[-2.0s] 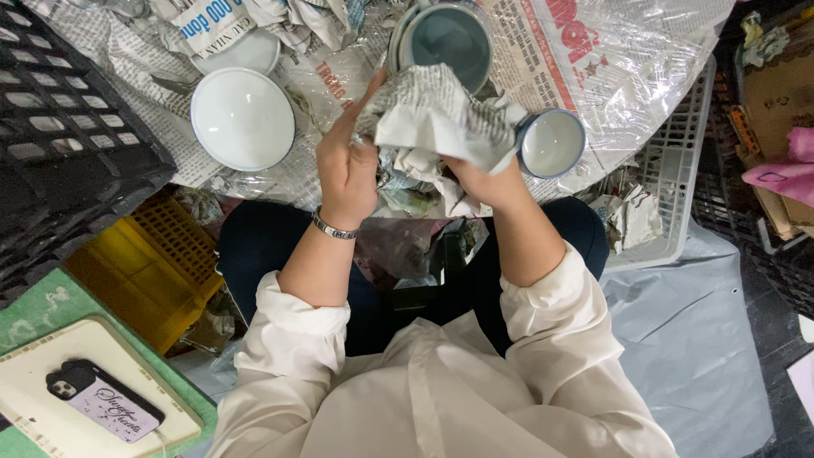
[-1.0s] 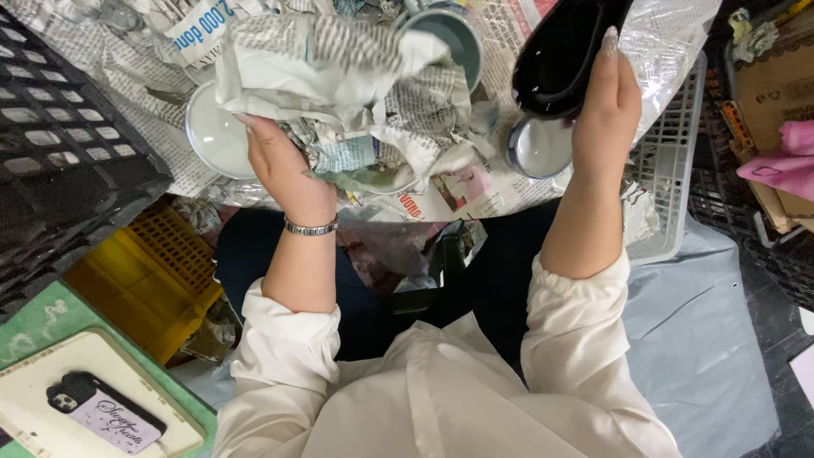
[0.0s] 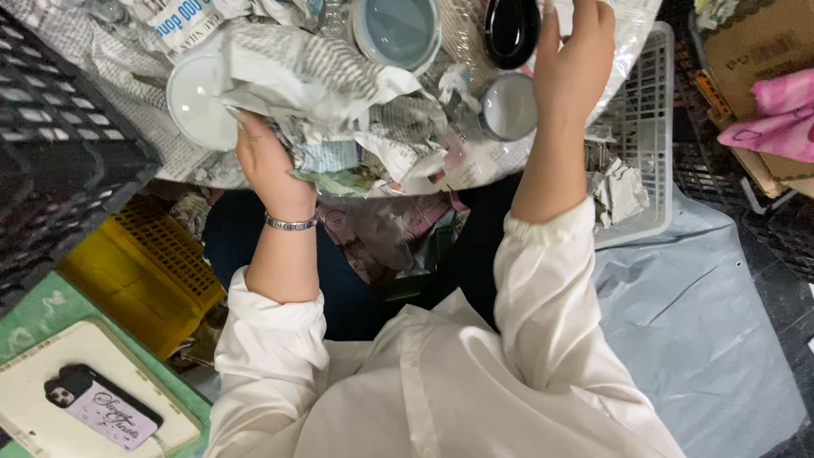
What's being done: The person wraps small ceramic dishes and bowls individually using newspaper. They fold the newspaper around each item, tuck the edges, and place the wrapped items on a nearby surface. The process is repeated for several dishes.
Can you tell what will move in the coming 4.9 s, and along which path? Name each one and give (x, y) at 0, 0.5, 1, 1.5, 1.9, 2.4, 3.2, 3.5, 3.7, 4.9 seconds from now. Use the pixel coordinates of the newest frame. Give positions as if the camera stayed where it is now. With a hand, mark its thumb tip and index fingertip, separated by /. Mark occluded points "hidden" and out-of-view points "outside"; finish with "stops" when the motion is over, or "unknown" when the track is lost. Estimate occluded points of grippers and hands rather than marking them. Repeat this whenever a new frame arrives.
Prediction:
large newspaper sheet: (337, 104) (518, 288) (551, 290) (551, 319) (543, 309) (539, 323) (543, 296) (536, 291) (537, 298) (553, 339)
left hand: (244, 113)/(271, 90) (462, 226)/(483, 214) (537, 371)/(568, 334) (514, 337)/(526, 313) (484, 292)/(484, 284) (481, 304)/(480, 284) (513, 345)/(506, 277) (488, 296)/(504, 260) (510, 317)/(513, 277) (531, 329)/(557, 315)
right hand: (541, 8)/outside (564, 277)/(583, 244) (568, 283)/(612, 264) (590, 332)/(601, 343) (590, 311)/(608, 292) (565, 405)/(614, 321) (587, 295)/(618, 272) (562, 296)/(604, 272) (562, 292)/(602, 268) (583, 379)/(618, 287)

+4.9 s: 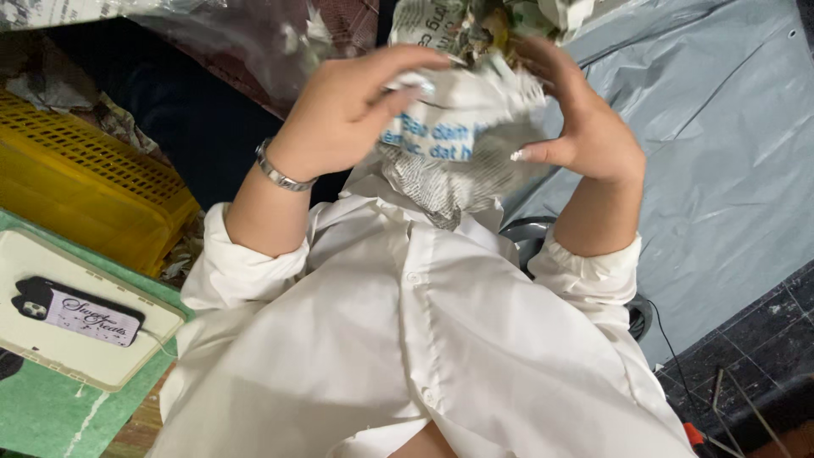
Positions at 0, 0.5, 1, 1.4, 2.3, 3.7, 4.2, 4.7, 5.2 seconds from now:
large newspaper sheet: (458, 114) (471, 106) (455, 74) (450, 75) (457, 61) (463, 71) (477, 71) (482, 81) (469, 86)
left hand: (416, 95)/(434, 61) (460, 71)/(457, 13) (415, 113)/(416, 28) (435, 135)/(457, 93) (474, 125)/(461, 32) (475, 109)/(448, 15) (471, 134)/(494, 65) (472, 160)/(477, 49) (475, 156)/(476, 48)
right hand: (515, 165)/(537, 35) (513, 50)/(516, 32) (547, 1)/(535, 3) (520, 18)/outside outside (533, 107)/(535, 91) (577, 76)/(563, 56) (601, 69)/(581, 51) (538, 97)/(561, 85)

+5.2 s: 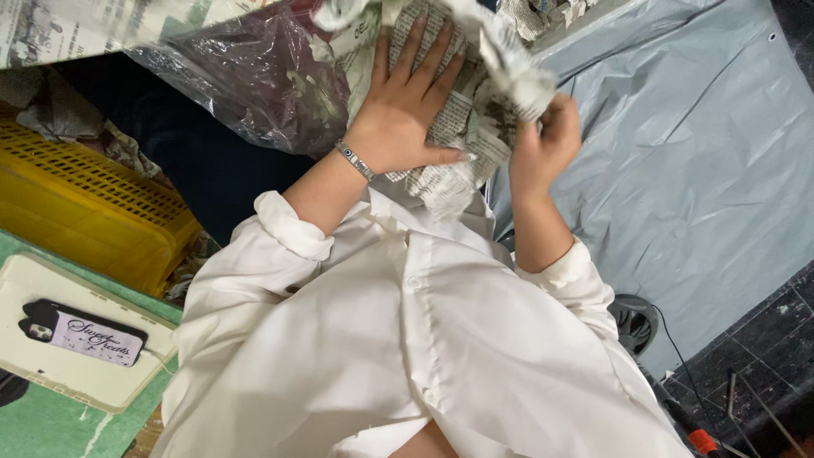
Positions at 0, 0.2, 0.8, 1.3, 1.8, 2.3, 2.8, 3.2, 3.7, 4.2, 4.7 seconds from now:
large newspaper sheet: (452, 92) (449, 84) (456, 77) (456, 71) (407, 90) (396, 102) (390, 92) (403, 94) (406, 94) (506, 106) (440, 122)
left hand: (461, 158)/(455, 56) (463, 156)/(451, 48) (455, 130)/(451, 43) (449, 134)/(453, 57) (447, 158)/(452, 100) (332, 127)/(334, 97) (467, 101)/(479, 23) (444, 66)/outside (437, 87)/outside (318, 148)/(373, 97) (373, 112)/(404, 105)
right hand: (520, 99)/(540, 86) (514, 87)/(531, 74) (533, 83)/(556, 60) (528, 65)/(535, 39) (483, 131)/(459, 123) (471, 186)/(436, 139) (429, 209)/(419, 150) (429, 210)/(419, 158) (477, 99)/(445, 87) (536, 77)/(531, 41) (494, 80)/(509, 34)

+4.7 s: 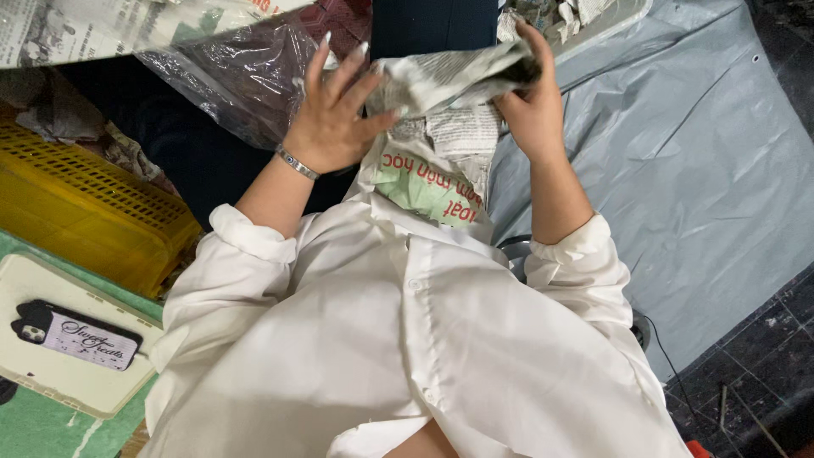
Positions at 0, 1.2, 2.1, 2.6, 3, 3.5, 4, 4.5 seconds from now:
large newspaper sheet: (443, 127) (452, 68) (461, 58) (455, 47) (463, 54) (487, 60) (447, 86) (437, 45)
left hand: (378, 116)/(409, 109) (412, 84)/(392, 94) (472, 110)/(483, 40) (465, 102)/(458, 9) (466, 104)/(418, 1) (450, 104)/(386, 6) (396, 109)/(423, 100) (422, 41)/(390, 19)
right hand: (494, 88)/(510, 45) (509, 72)/(505, 95) (504, 76)/(540, 40) (473, 63)/(490, 16) (494, 111)/(497, 86) (511, 95)/(523, 79) (480, 134)/(461, 111) (482, 61)/(497, 45)

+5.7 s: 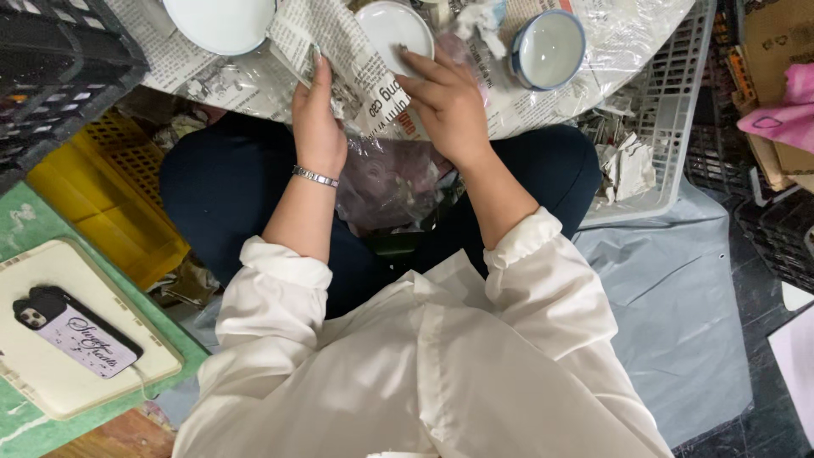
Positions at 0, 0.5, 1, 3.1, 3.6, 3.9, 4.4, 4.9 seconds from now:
large newspaper sheet: (341, 64) (376, 72) (345, 65) hidden hidden hidden hidden hidden
small white saucer: (394, 33) (444, 45) (398, 59) (351, 43) stops
crumpled newspaper bundle: hidden hidden hidden outside (371, 85) (386, 84) (350, 96) (348, 97)
green and yellow newspaper scrap: hidden hidden hidden hidden hidden hidden (435, 95) (466, 117)
left hand: (316, 63)/(330, 50) (362, 67)/(354, 63) (378, 93)/(327, 57) (386, 74)/(403, 33) (347, 144)/(333, 55) (389, 146)/(349, 54) (298, 103)/(335, 63) (289, 112)/(326, 71)
right hand: (415, 98)/(398, 74) (455, 95)/(451, 79) (406, 125)/(396, 79) outside (401, 143)/(407, 91) (401, 135)/(402, 90) (493, 104)/(479, 97) (539, 67)/(532, 70)

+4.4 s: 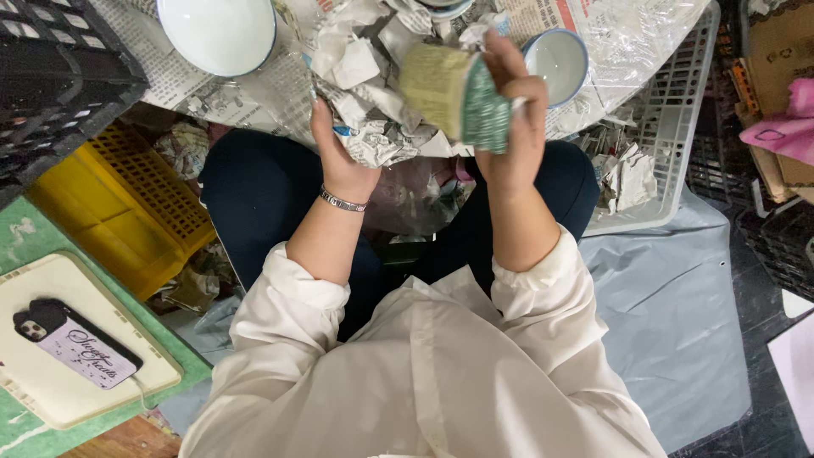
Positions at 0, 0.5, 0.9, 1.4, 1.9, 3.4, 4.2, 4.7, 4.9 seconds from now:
crumpled newspaper bundle: (366, 95) (364, 96) (409, 113) (621, 26) (596, 25) hidden hidden hidden hidden
green and yellow newspaper scrap: (455, 95) (482, 117) (492, 103) (600, 80) (584, 87) (382, 209) (354, 218) (371, 221) (418, 217)
left hand: (317, 101)/(351, 63) (307, 109)/(342, 70) (357, 143)/(377, 70) (435, 158)/(439, 89) (438, 155)/(445, 102) (410, 198)/(419, 169) (380, 172)/(412, 170) (391, 178)/(434, 180) (423, 214)/(444, 207)
right hand: (512, 105)/(498, 99) (554, 71)/(547, 73) (476, 111)/(507, 42) (670, 8)/(659, 19) (643, 7)/(655, 11) (430, 255)/(457, 202) (354, 329)/(356, 311) (386, 293)/(389, 251) (464, 265)/(461, 241)

